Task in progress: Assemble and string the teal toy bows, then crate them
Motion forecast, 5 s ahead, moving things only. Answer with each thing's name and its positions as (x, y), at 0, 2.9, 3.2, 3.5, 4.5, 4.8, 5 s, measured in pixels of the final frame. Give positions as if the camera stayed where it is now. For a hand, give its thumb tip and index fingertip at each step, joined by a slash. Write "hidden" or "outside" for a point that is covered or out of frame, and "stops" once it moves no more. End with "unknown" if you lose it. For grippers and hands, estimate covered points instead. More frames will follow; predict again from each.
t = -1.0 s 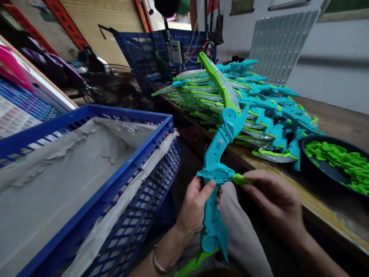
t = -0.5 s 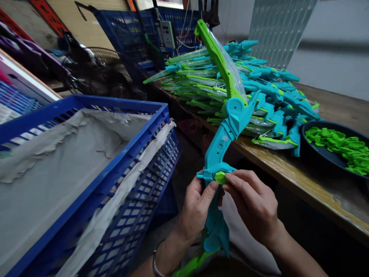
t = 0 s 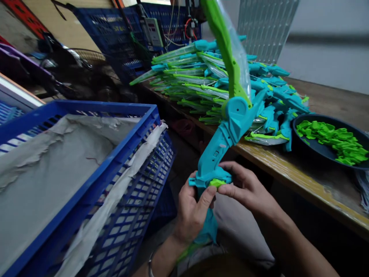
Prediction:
teal toy bow with green limbs: (211, 178) (172, 165) (180, 174) (180, 177) (179, 186) (184, 197) (187, 209)
green plastic grip insert: (217, 183) hidden hidden hidden (171, 180) (177, 190) (180, 202)
green plastic grip insert: hidden hidden (183, 187) (183, 195) (182, 200) (187, 207) hidden
left hand: (214, 184)/(214, 184) (177, 157)/(190, 155) (182, 170)/(186, 179) (183, 174)/(186, 186) (179, 170)/(189, 191) (182, 179)/(187, 200) (190, 187)/(192, 203)

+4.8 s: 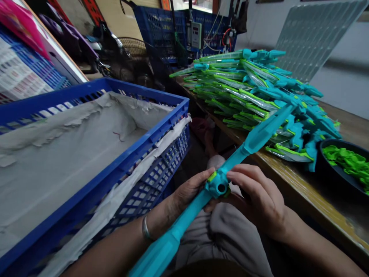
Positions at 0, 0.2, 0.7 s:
teal toy bow with green limbs: (218, 184) (218, 196) (219, 227)
green plastic grip insert: (212, 176) (212, 188) (219, 219)
left hand: (215, 168)/(214, 189) (220, 178)/(216, 194) (228, 209)/(227, 218)
right hand: (226, 193)/(225, 177) (219, 204)/(212, 188) (233, 244)/(224, 233)

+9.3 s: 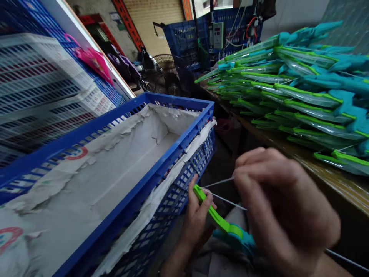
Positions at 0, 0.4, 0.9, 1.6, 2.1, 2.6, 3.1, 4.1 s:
teal toy bow with green limbs: (242, 240) (237, 264) (232, 261) (230, 264) (231, 267) (229, 267) stops
white bowstring: (226, 192) (218, 193) (283, 228) (280, 230) (278, 229) (275, 228) (272, 229) (278, 234)
left hand: (208, 193)/(196, 176) (204, 194)/(204, 196) (205, 193)/(204, 196) (205, 197)/(205, 208) (206, 196)/(206, 206) stops
right hand: (235, 179)/(228, 194) (226, 160)/(227, 167) (203, 196)/(206, 201) (204, 201)/(211, 209) (211, 198)/(209, 207) (211, 197)/(209, 204) (212, 197)/(209, 202) (206, 200)/(207, 206)

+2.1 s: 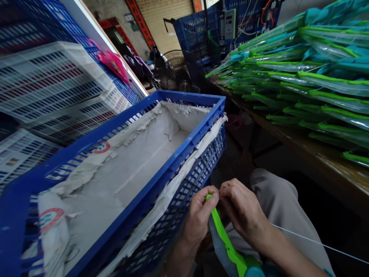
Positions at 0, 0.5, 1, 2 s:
white bowstring: (301, 236) (297, 234) (293, 235) (301, 241)

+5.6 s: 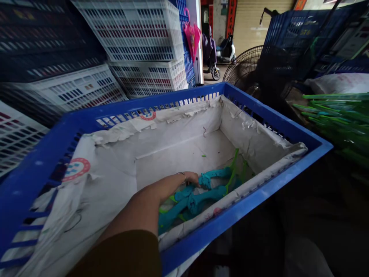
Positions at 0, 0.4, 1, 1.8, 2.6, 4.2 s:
small green plastic piece: (204, 156) (204, 156) (223, 173) hidden hidden hidden
left hand: (203, 177)/(201, 175) (206, 162)/(205, 158) (212, 165)/(210, 162) unknown

